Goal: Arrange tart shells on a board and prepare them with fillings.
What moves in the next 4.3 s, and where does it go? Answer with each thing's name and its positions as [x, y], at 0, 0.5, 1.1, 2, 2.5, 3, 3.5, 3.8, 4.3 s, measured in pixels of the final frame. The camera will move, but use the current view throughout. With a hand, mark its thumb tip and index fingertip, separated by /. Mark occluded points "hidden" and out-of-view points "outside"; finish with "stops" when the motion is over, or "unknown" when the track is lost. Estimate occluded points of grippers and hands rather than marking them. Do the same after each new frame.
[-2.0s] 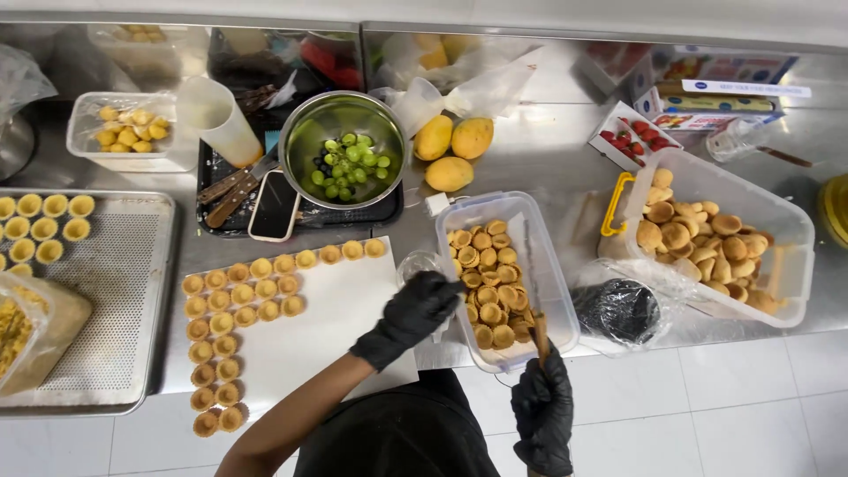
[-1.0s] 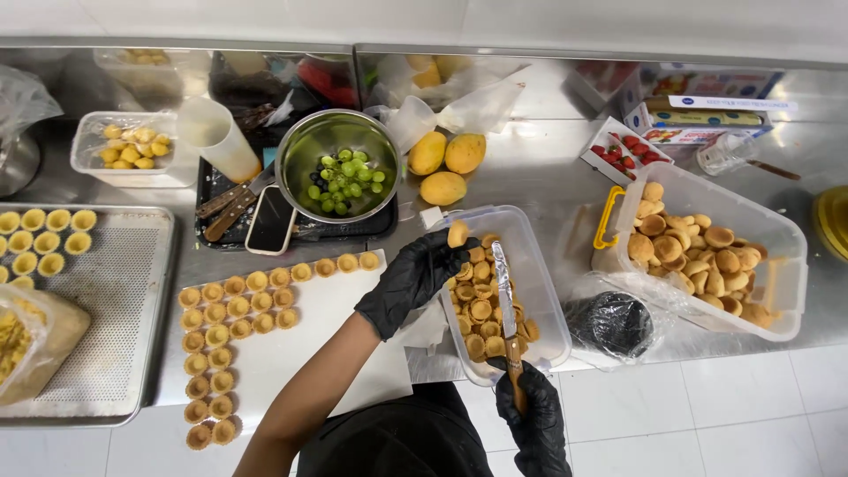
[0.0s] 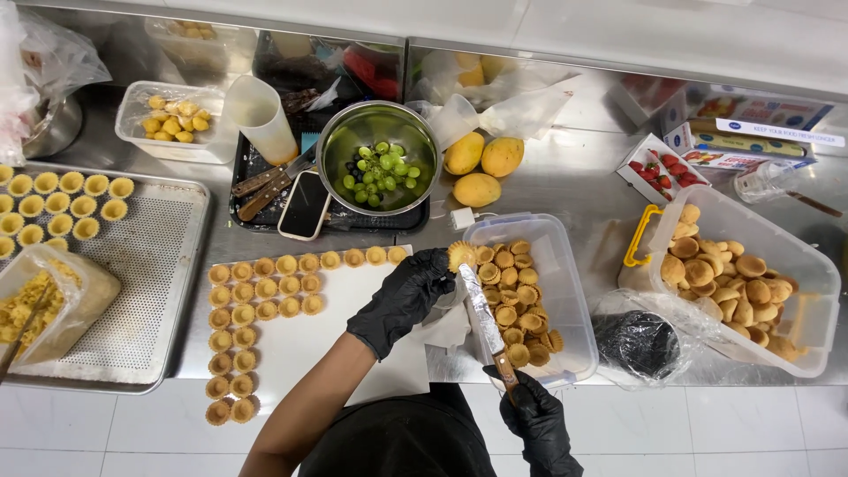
wooden-handled metal spatula: [489, 331] [496, 327] [485, 327] [600, 356] [523, 317] [446, 311] [480, 304] [488, 310] [509, 341]
clear tub of tart shells with blue clips: [529, 298] [529, 298] [529, 298] [529, 298] [529, 298] [529, 298] [555, 296] stops
small clear glass cup: [441, 288] [441, 288] [441, 288] [441, 288] [441, 288] [441, 288] [461, 289] [463, 295] [471, 295]
small golden tart shell: [460, 256] [371, 286] [332, 280] stops
small golden tart shell: hidden hidden hidden hidden [459, 261] [380, 287] [427, 284] [425, 281] [455, 294]
left hand: [438, 261]/[447, 256] [380, 300]/[375, 291] [348, 295]/[330, 279] [536, 351]/[539, 344] [449, 266]/[446, 254] [379, 293]/[382, 284] [422, 285]/[426, 279] [422, 287]/[424, 280] [447, 299]/[453, 295]
right hand: [518, 390]/[510, 378] [519, 379]/[504, 367] [515, 379]/[494, 370] [603, 404]/[574, 385] [542, 381]/[539, 361] [451, 329]/[457, 322] [495, 329]/[492, 317] [507, 341]/[506, 326] [544, 386]/[536, 374]

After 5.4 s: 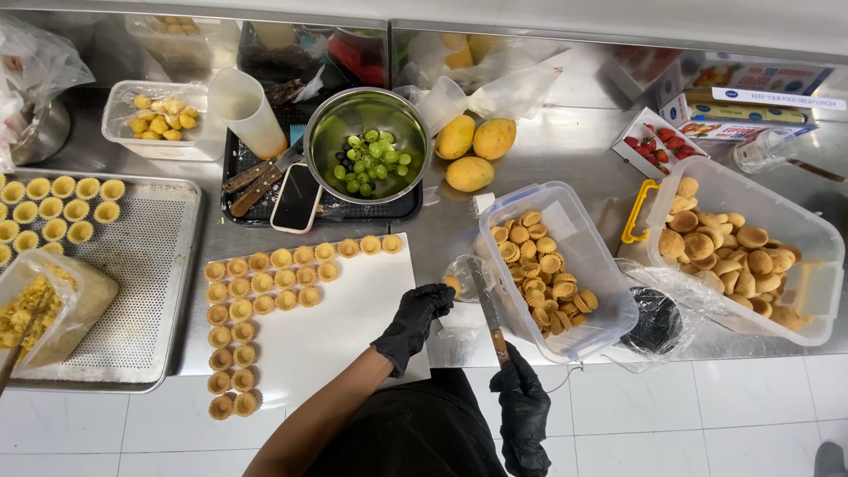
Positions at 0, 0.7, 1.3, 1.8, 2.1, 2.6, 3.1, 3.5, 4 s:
wooden-handled metal spatula: [492, 318] [488, 315] [486, 315] [481, 317] [478, 321] [467, 323] [474, 336] [482, 332] [489, 326]
small golden tart shell: [452, 285] [465, 289] [353, 290] [329, 288] stops
small golden tart shell: hidden hidden hidden hidden hidden hidden hidden [526, 238] [454, 262]
left hand: [447, 293]/[451, 291] [455, 297]/[459, 292] [356, 311]/[357, 301] [337, 309]/[329, 292] [374, 289]/[365, 274] [551, 322]/[552, 321] [562, 295]/[561, 289] [515, 236]/[523, 231] [438, 266]/[446, 263]
right hand: [504, 373]/[508, 348] [497, 354]/[499, 336] [501, 352]/[496, 343] [489, 355]/[491, 346] [478, 361]/[484, 347] [476, 365]/[479, 350] [478, 365]/[484, 351] [490, 372]/[476, 357] [501, 377]/[498, 348]

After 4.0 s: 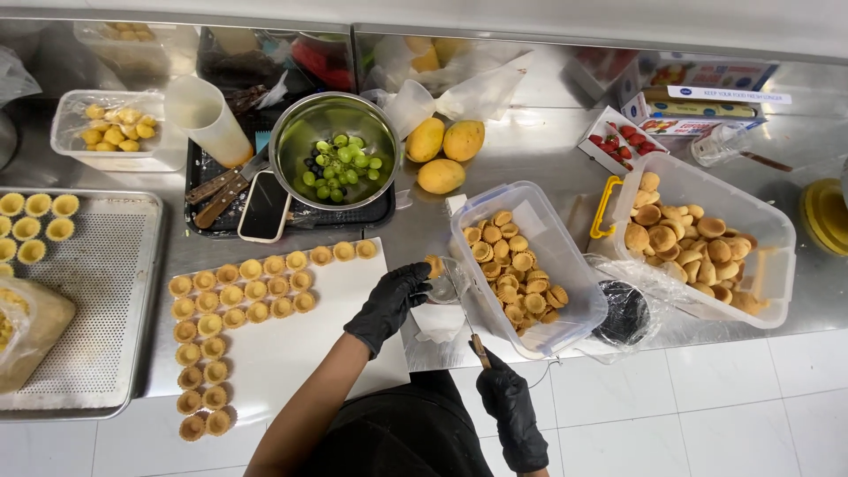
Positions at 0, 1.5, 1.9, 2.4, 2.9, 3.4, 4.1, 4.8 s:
wooden-handled metal spatula: [470, 329] [484, 324] [478, 322] [469, 327] [473, 354] [497, 330] [487, 321] [490, 319]
small golden tart shell: [433, 266] [380, 287] [325, 274] [330, 279] stops
small golden tart shell: hidden hidden hidden hidden hidden [444, 257] [446, 282] [383, 297]
left hand: [418, 271]/[426, 267] [378, 304]/[368, 311] [331, 287]/[327, 282] [397, 273]/[387, 255] [538, 307]/[536, 304] [441, 268]/[437, 255] [432, 289]/[436, 281] [383, 311]/[378, 300]
right hand: [484, 378]/[480, 349] [496, 361]/[495, 347] [493, 365]/[491, 351] [483, 367]/[478, 354] [486, 369]/[475, 357] [513, 380]/[500, 360] [509, 384]/[514, 349] [509, 366]/[508, 333]

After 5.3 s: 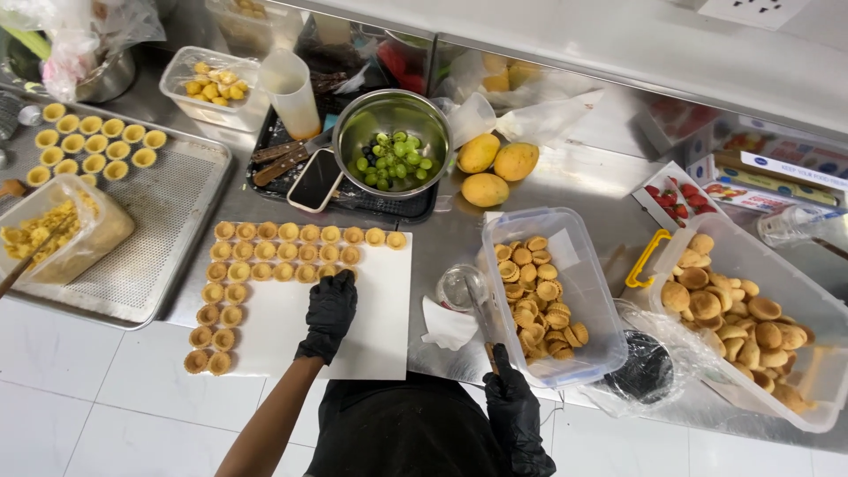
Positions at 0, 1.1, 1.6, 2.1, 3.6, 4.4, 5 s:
wooden-handled metal spatula: [484, 333] [498, 344] [515, 329] [490, 317] [495, 331] [484, 350] [502, 344]
small golden tart shell: hidden [536, 247] [468, 258] [465, 262] [374, 255] stops
left hand: [349, 292]/[348, 277] [526, 248]/[530, 236] [451, 260]/[465, 259] [447, 259]/[456, 266] [386, 275]/[375, 259] [566, 320]/[573, 310] [546, 251]/[551, 240]
right hand: [489, 384]/[500, 349] [519, 393]/[508, 370] [523, 388]/[533, 354] [506, 393]/[511, 356] [504, 385]/[512, 354] [496, 392]/[498, 354] [521, 389]/[514, 366]

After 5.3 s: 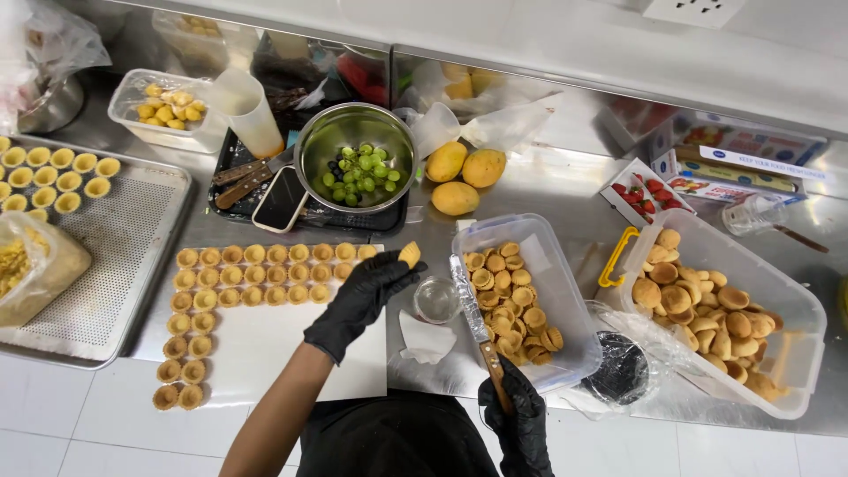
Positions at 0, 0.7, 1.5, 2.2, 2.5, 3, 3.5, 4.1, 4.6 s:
wooden-handled metal spatula: [480, 331] [446, 318] [452, 317] [462, 321] [459, 337] [451, 337] [454, 339] [581, 349] [581, 363]
small golden tart shell: [409, 254] [425, 279] [416, 276] [345, 290] stops
left hand: [400, 264]/[413, 256] [408, 279]/[417, 280] [416, 294]/[419, 287] [341, 310]/[345, 294] [344, 308]/[342, 290] [350, 311]/[346, 270] [354, 313]/[345, 263] [504, 302]/[511, 292] [534, 295]/[533, 288]
right hand: [514, 378]/[498, 360] [461, 389]/[464, 351] [470, 381]/[472, 351] [490, 376]/[489, 354] [489, 385]/[484, 361] [483, 385]/[477, 361] [483, 390]/[478, 364] [588, 404]/[575, 382] [589, 415]/[575, 398]

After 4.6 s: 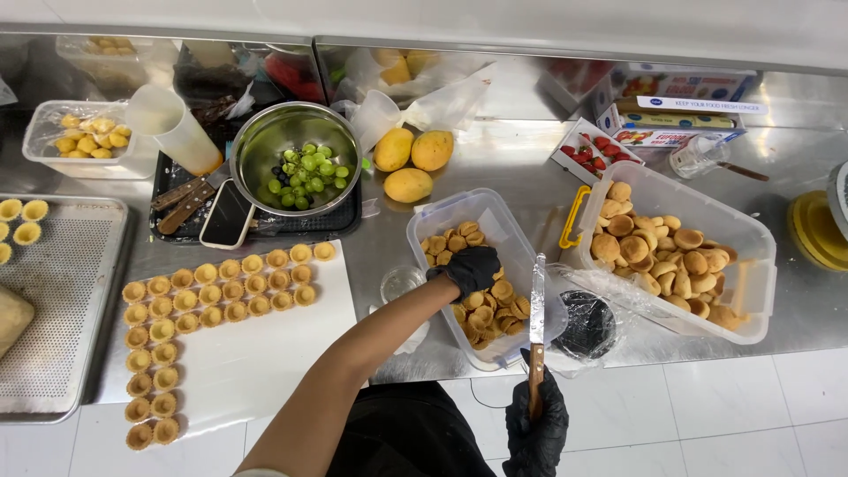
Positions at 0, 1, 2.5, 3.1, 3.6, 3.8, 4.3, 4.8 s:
wooden-handled metal spatula: [537, 334] [399, 309] [428, 339] [435, 345] [431, 336] [430, 336] [420, 337] [432, 351]
small golden tart shell: hidden [348, 276] [383, 300] [413, 320] [326, 282] [316, 273] stops
left hand: [491, 273]/[489, 267] [341, 286]/[346, 280] [377, 314]/[383, 305] [400, 336]/[405, 312] [319, 303]/[320, 289] [316, 287]/[313, 289] [326, 289]/[325, 269] [473, 301]/[485, 294]
right hand: [549, 383]/[537, 369] [409, 323]/[409, 314] [461, 374]/[452, 364] [461, 374]/[455, 365] [464, 376]/[457, 365] [462, 376]/[455, 364] [449, 383]/[445, 365] [447, 390]/[451, 367]

